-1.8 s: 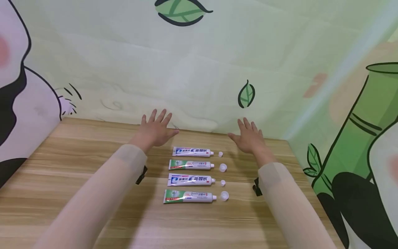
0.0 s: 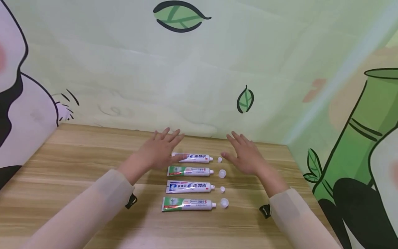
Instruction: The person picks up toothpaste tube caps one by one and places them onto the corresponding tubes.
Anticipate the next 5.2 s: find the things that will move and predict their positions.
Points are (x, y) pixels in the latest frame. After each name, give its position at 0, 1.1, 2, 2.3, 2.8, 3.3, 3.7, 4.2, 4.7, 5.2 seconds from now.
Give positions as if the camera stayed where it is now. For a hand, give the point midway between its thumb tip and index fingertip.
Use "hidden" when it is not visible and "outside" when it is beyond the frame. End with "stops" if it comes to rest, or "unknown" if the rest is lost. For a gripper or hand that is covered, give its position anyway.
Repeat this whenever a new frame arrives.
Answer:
left hand: (185, 144) (189, 153) (192, 160) (192, 162) (192, 165) (192, 170) (193, 173) (192, 185) (191, 192) (189, 198)
right hand: (221, 143) (219, 150) (219, 156) (218, 158) (218, 160) (218, 166) (220, 170) (219, 184) (220, 190) (219, 195)

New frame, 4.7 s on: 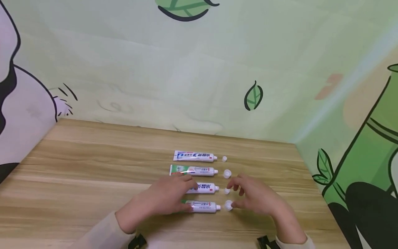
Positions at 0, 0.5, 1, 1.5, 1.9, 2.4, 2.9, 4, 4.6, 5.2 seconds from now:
green and white toothpaste tube: (192, 207) (192, 207) (192, 207) (192, 207) (192, 207) (193, 204) (192, 193) (190, 184) stops
large white toothpaste cap: (229, 205) (229, 205) (229, 205) (228, 207) (228, 206) (230, 198) (230, 190) (229, 179) (227, 179) (225, 181)
left hand: (194, 193) (192, 199) (190, 202) (190, 202) (189, 202) (190, 198) (190, 190) (188, 180) stops
right hand: (225, 192) (223, 197) (221, 201) (221, 204) (222, 202) (223, 193) (223, 185) (222, 177) (220, 177) (218, 178)

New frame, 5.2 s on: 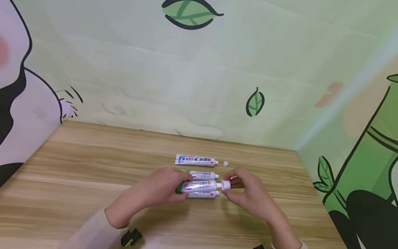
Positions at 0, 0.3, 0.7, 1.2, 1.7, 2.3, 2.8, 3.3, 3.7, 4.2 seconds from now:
left hand: (189, 182) (189, 183) (189, 183) (189, 183) (189, 182) (191, 177) (192, 176) stops

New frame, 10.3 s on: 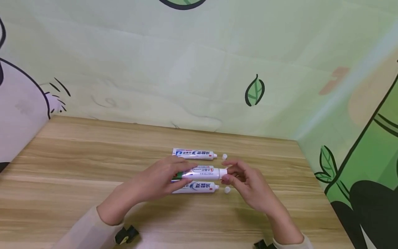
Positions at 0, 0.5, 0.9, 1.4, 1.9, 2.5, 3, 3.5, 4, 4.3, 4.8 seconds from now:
right hand: (219, 169) (217, 173) (217, 173) (219, 174) (220, 169) (219, 174) (218, 175) (219, 177) (219, 177) (219, 177) (216, 174)

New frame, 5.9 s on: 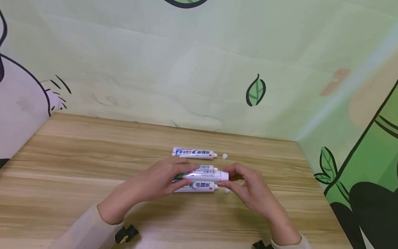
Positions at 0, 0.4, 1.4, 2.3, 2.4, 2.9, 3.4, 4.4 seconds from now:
green and white toothpaste tube: (193, 175) (192, 174) (197, 172) (197, 177) (197, 178) (196, 187) (195, 193) (193, 201)
large white toothpaste cap: (225, 176) (224, 176) (231, 174) (230, 180) (230, 181) (230, 189) (227, 196) (225, 203)
left hand: (194, 171) (194, 170) (186, 169) (183, 174) (183, 176) (183, 183) (182, 188) (181, 197)
right hand: (216, 176) (216, 175) (222, 175) (222, 179) (222, 180) (221, 188) (219, 194) (217, 200)

